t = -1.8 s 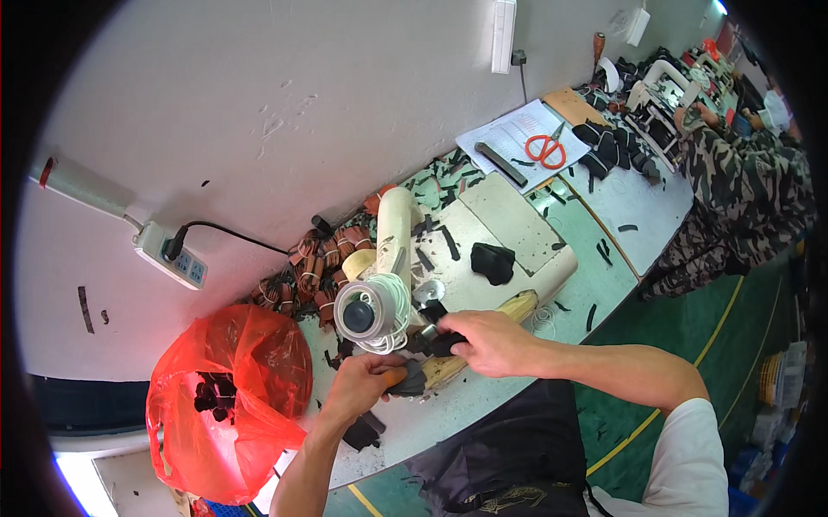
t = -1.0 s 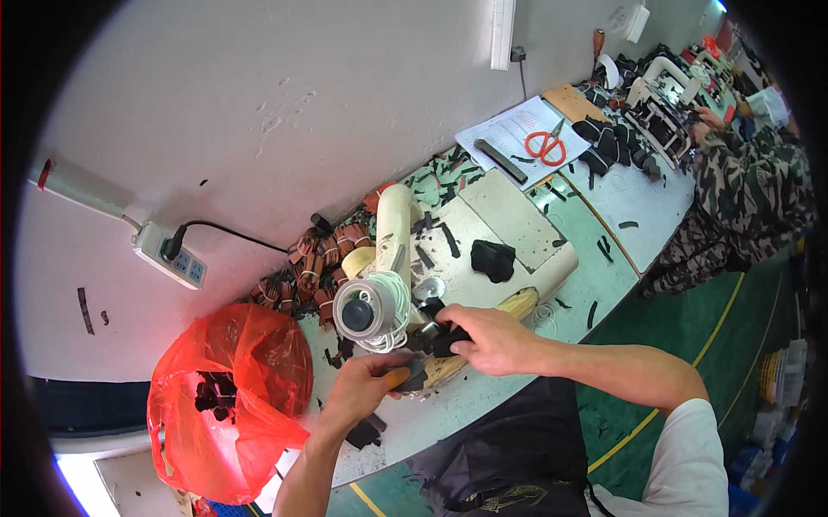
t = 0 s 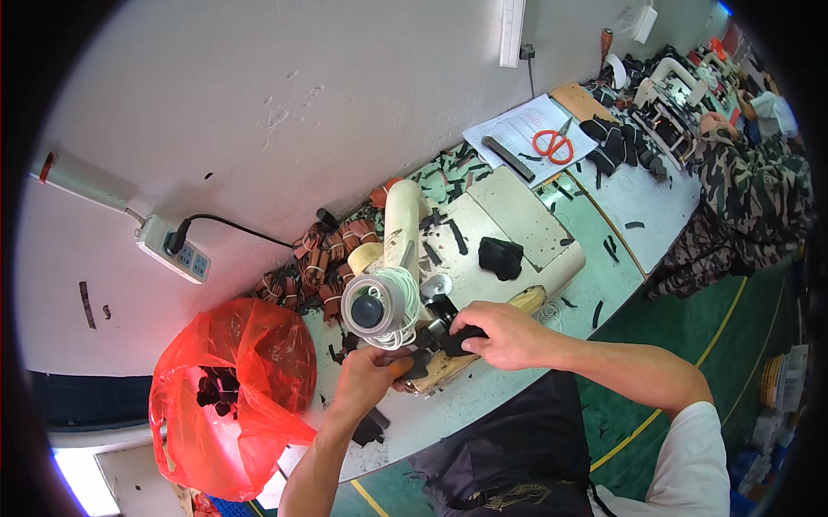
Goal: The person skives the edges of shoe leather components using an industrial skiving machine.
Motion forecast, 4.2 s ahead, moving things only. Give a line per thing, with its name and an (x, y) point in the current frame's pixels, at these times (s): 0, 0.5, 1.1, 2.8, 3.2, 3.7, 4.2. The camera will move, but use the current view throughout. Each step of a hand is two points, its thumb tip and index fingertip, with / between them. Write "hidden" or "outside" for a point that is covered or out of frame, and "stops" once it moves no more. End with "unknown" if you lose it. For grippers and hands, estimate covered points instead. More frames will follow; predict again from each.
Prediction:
stack of black leather pieces: (461, 341) (465, 343) (466, 364) (414, 379) (423, 375) (412, 379) (412, 378)
left hand: (411, 361)/(412, 353) (408, 358)/(409, 354) (474, 399)/(443, 364) (414, 364)/(421, 363) (421, 352)/(420, 360) (412, 359)/(411, 363) (409, 365)/(412, 365)
right hand: (466, 347)/(458, 333) (468, 351)/(461, 334) (469, 372)/(455, 343) (467, 341)/(459, 331) (461, 345)/(453, 340) (465, 348)/(459, 342) (471, 349)/(460, 336)

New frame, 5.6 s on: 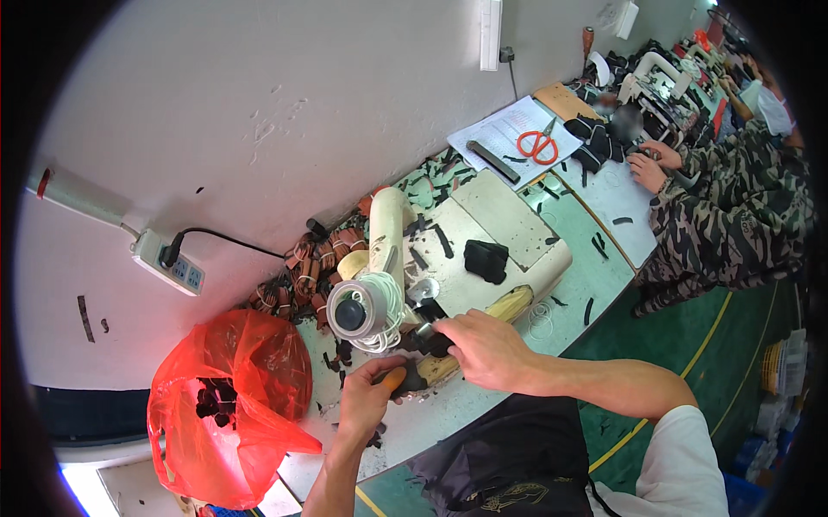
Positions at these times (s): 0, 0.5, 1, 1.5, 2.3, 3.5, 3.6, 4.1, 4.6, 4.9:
stack of black leather pieces: (410, 379) (413, 385) (434, 395) (420, 379) (411, 375) (444, 346) (447, 351) (448, 349) (461, 309) (468, 261)
left hand: (403, 365)/(404, 360) (401, 362)/(402, 361) (411, 382)/(412, 370) (403, 379)/(408, 375) (397, 373)/(401, 372) (403, 367)/(406, 359) (399, 367)/(402, 362) (398, 364)/(398, 358) (382, 379)/(380, 377) (358, 418)/(357, 417)
right hand: (456, 351)/(446, 336) (458, 352)/(445, 338) (436, 398)/(423, 389) (463, 369)/(452, 358) (462, 351)/(448, 338) (465, 354)/(450, 339) (467, 355)/(452, 340) (471, 357)/(453, 341) (478, 321)/(463, 298) (487, 277)/(483, 241)

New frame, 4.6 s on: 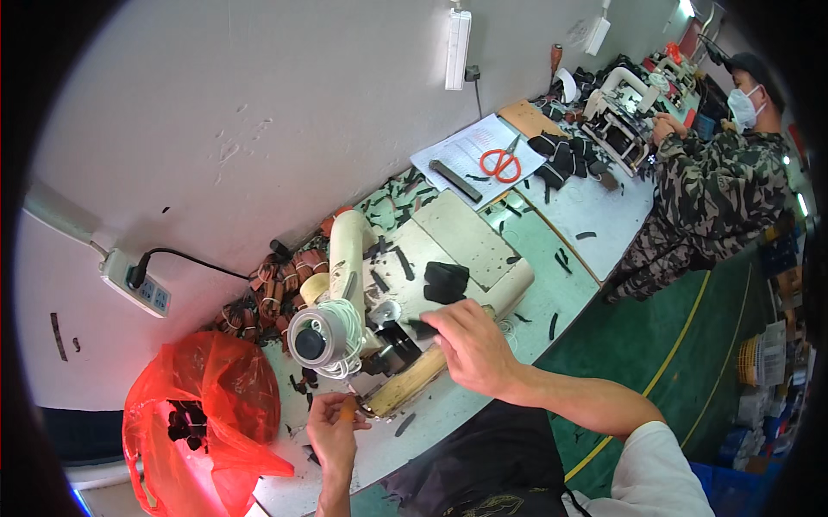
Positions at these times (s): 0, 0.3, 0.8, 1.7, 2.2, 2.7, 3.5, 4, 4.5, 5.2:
stack of black leather pieces: (424, 328) (431, 280) (444, 287) stops
stack of black leather pieces: (314, 454) (314, 454) (314, 454) (321, 451) (320, 449) (326, 446) (326, 447) (327, 456) (338, 451) (332, 447)
left hand: (350, 399)/(347, 397) (329, 438)/(327, 437) (329, 474)/(322, 472) (345, 449)/(335, 441) (349, 446)/(337, 438) (350, 445)/(338, 434) (352, 447)/(344, 433) (351, 455)/(337, 445) (350, 447)/(346, 442) (367, 446)/(343, 425)
right hand: (442, 340)/(426, 317) (451, 295)/(445, 260) (378, 454)/(368, 440) (358, 441)/(341, 423) (354, 438)/(345, 426) (354, 435)/(349, 426) (348, 425)/(345, 423) (372, 436)/(351, 415) (362, 447)/(351, 435) (373, 435)/(339, 420)

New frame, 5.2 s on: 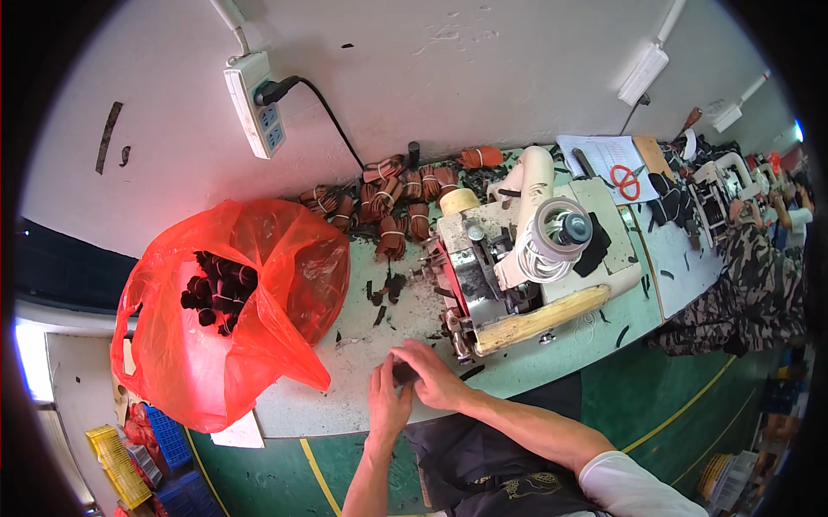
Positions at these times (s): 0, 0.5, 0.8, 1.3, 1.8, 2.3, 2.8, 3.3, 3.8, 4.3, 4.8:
stack of black leather pieces: (402, 372) (416, 389) (458, 380) (464, 331) (472, 331) (469, 329) (468, 331) (470, 330) stops
left hand: (408, 386)/(394, 356) (411, 404)/(407, 381) (448, 394)/(455, 370) (451, 326)/(448, 324) (460, 326)/(455, 330) (460, 320)/(454, 326) (462, 323)/(455, 329) (463, 321)/(456, 328) (458, 320)/(448, 331) (464, 319)/(453, 327) (467, 319)/(460, 325)
right hand: (421, 376)/(397, 348) (423, 398)/(417, 374) (465, 383)/(469, 369) (532, 315)/(530, 298) (533, 319)/(524, 309) (529, 317)/(524, 309) (529, 321)/(522, 311) (531, 326)/(523, 308) (532, 324)/(525, 310) (530, 325)/(525, 309) (528, 323)/(520, 305)

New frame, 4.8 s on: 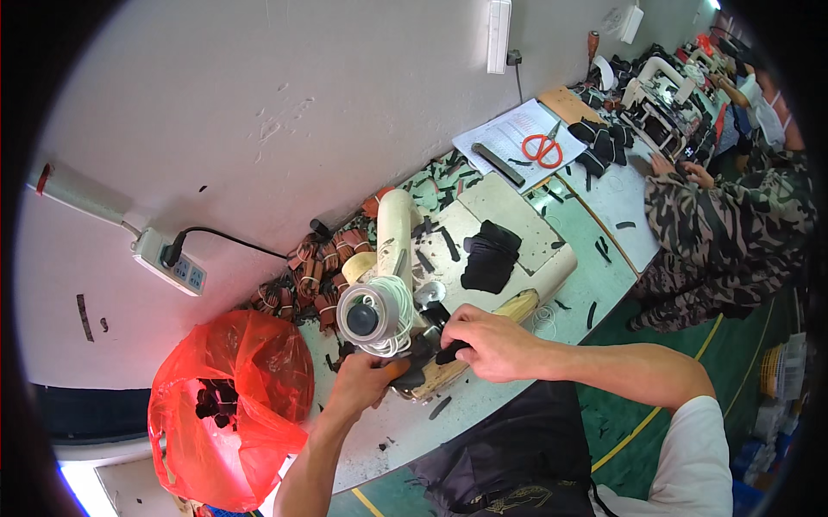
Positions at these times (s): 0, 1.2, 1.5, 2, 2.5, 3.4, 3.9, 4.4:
stack of black leather pieces: (411, 374) (451, 351) (454, 349) (443, 387) (446, 393) (420, 379) (419, 382) (409, 383)
left hand: (406, 368)/(404, 373) (406, 367)/(406, 369) (406, 362)/(405, 358) (467, 409)/(453, 376) (449, 414)/(428, 376) (415, 361)/(417, 363) (413, 360)/(412, 364) (408, 368)/(407, 372)
right hand: (460, 356)/(447, 341) (458, 355)/(444, 338) (461, 354)/(450, 337) (475, 394)/(450, 383) (449, 398)/(426, 391) (453, 349)/(449, 335) (457, 354)/(450, 345) (462, 355)/(453, 348)

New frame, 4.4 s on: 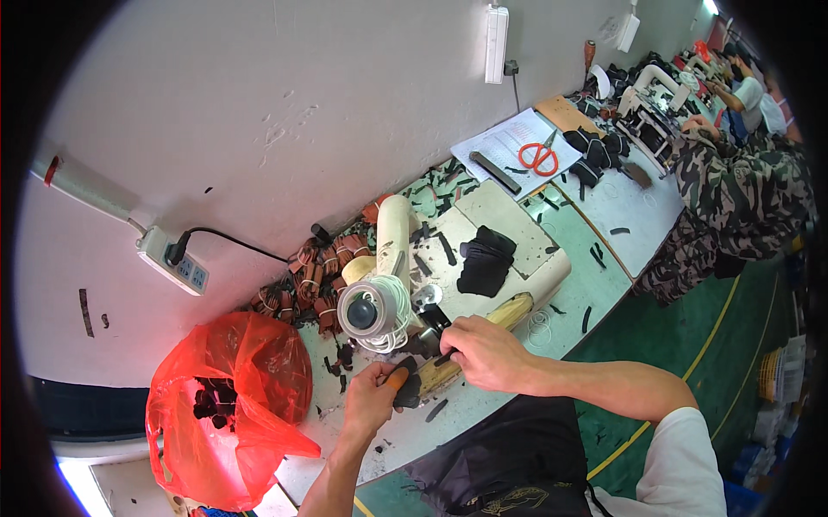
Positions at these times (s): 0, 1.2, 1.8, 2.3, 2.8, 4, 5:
stack of black leather pieces: (408, 384) (418, 382) (422, 375) (414, 378) (414, 374) (416, 381) (429, 357)

